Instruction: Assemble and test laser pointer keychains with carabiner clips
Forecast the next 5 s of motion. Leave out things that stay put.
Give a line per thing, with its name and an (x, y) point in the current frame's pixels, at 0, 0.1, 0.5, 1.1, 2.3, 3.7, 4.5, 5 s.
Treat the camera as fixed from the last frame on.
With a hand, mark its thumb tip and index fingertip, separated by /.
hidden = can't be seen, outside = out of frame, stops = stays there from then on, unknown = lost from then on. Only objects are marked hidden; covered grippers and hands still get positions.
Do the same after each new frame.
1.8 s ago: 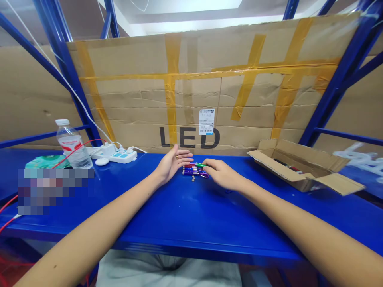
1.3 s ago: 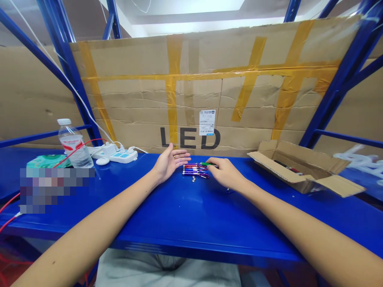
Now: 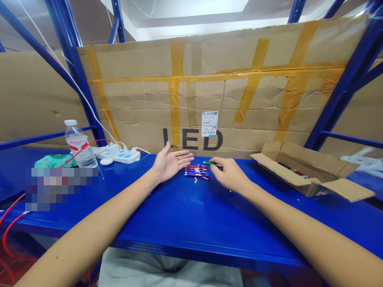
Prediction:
green laser pointer keychain: (211, 163) (210, 163) (208, 166) (208, 165) (212, 164) (212, 163) (198, 155) (192, 163)
left hand: (171, 141)/(190, 151) (171, 141)/(190, 151) (172, 142)/(191, 151) (172, 141)/(193, 152) (173, 143)/(190, 153) (175, 143)/(191, 154) (181, 155)/(183, 156) (174, 156)/(176, 160)
right hand: (213, 165)/(207, 167) (212, 165)/(207, 168) (210, 167)/(204, 170) (209, 167)/(206, 170) (211, 165)/(210, 170) (211, 164)/(210, 169) (198, 157)/(197, 159) (191, 159)/(190, 163)

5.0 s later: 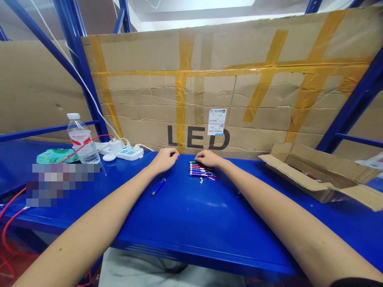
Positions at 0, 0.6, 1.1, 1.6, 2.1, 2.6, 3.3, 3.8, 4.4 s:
left hand: (179, 154)/(180, 158) (179, 155)/(181, 159) (188, 157)/(190, 158) (196, 161)/(197, 163) (196, 162)/(199, 163) (197, 161)/(203, 163) (197, 162)/(202, 163) (197, 159)/(200, 161) (165, 187)/(164, 186)
right hand: (196, 158)/(194, 162) (198, 161)/(196, 163) (211, 163)/(208, 163) (210, 163)/(208, 164) (209, 165)/(210, 165) (211, 164)/(208, 164) (211, 164)/(207, 164) (211, 163)/(210, 164) (225, 173)/(224, 179)

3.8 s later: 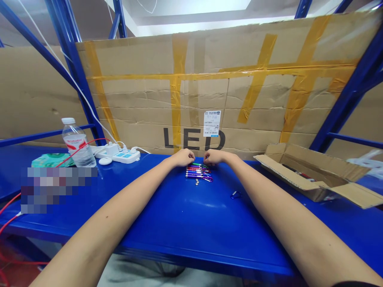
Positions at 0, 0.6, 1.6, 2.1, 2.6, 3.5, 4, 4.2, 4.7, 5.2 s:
blue laser pointer barrel: hidden (153, 192) (206, 182) (209, 178) (208, 183) (206, 182) (206, 180) (206, 180) (211, 179) (208, 183)
silver button battery: (197, 181) (197, 181) (197, 181) (197, 181) (197, 181) (202, 175) (206, 175) hidden hidden hidden
left hand: (193, 161)/(196, 163) (160, 190)/(160, 188) (191, 178)/(190, 179) (194, 181)/(195, 185) (191, 185)/(192, 188) (198, 179)/(200, 182) (204, 175)/(208, 176) (204, 176)/(210, 177) (197, 181)/(199, 181) (196, 188)/(196, 188)
right hand: (207, 165)/(207, 166) (220, 175)/(219, 180) (211, 190)/(209, 188) (211, 184)/(208, 180) (209, 189)/(209, 191) (210, 188)/(207, 188) (209, 185)/(207, 183) (210, 184)/(207, 183) (215, 183)/(209, 182) (212, 187)/(210, 188)

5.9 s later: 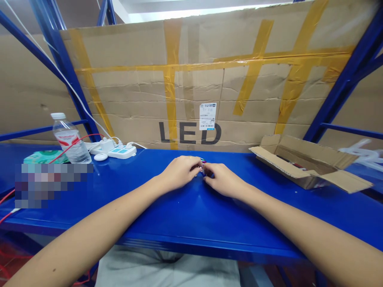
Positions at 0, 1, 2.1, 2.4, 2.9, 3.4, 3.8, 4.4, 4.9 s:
left hand: (200, 168)/(202, 170) (195, 173)/(197, 175) (199, 171)/(202, 174) (195, 168)/(198, 167) (176, 181)/(177, 182) (191, 170)/(193, 170) (197, 166)/(196, 165) (197, 163)/(196, 164) (198, 167)/(197, 167)
right hand: (208, 178)/(205, 177) (210, 176)/(206, 177) (205, 176)/(203, 176) (204, 173)/(204, 174) (203, 179)/(199, 178) (205, 176)/(201, 177) (203, 171)/(194, 170) (204, 167)/(198, 166) (204, 169)/(204, 167)

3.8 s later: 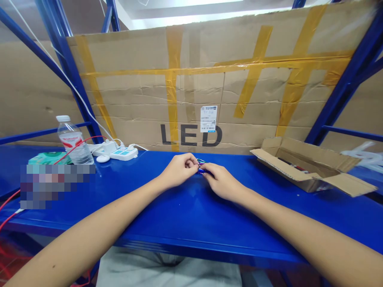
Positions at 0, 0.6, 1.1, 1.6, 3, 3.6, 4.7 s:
left hand: (198, 168)/(197, 167) (198, 166)/(197, 167) (199, 169)/(198, 169) (200, 172)/(198, 171) (197, 173)/(197, 172) (200, 174)/(199, 175) (200, 172)/(201, 172)
right hand: (204, 173)/(195, 172) (205, 169)/(199, 168) (205, 171)/(205, 169) (204, 170)/(200, 172) (207, 172)/(206, 173) (206, 171)/(202, 177) (207, 170)/(204, 174)

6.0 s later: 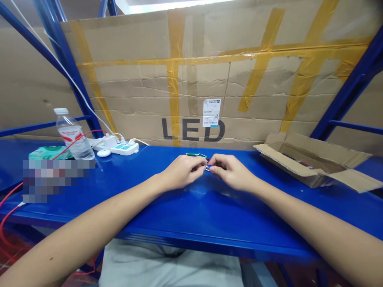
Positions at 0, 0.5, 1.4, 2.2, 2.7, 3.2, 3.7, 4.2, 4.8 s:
blue laser pointer barrel: (206, 167) (206, 167) (197, 157) (206, 182) (205, 171) (203, 170) (204, 166) (205, 167) (198, 158)
blue end cap with carabiner clip: hidden hidden (232, 181) (215, 184) (212, 170) (209, 166) (209, 165) (209, 167) (207, 158)
left hand: (204, 167)/(207, 170) (204, 169)/(204, 171) (196, 149)/(192, 147) (207, 185)/(209, 185) (208, 173)/(205, 176) (205, 171)/(203, 174) (206, 169)/(206, 164) (204, 169)/(206, 167) (197, 160)/(199, 158)
right hand: (209, 168)/(211, 171) (208, 167)/(211, 173) (223, 175)/(238, 178) (222, 189)/(220, 187) (214, 170)/(217, 169) (207, 165)/(213, 166) (211, 166)/(215, 168) (210, 167)/(213, 170) (211, 158)/(209, 160)

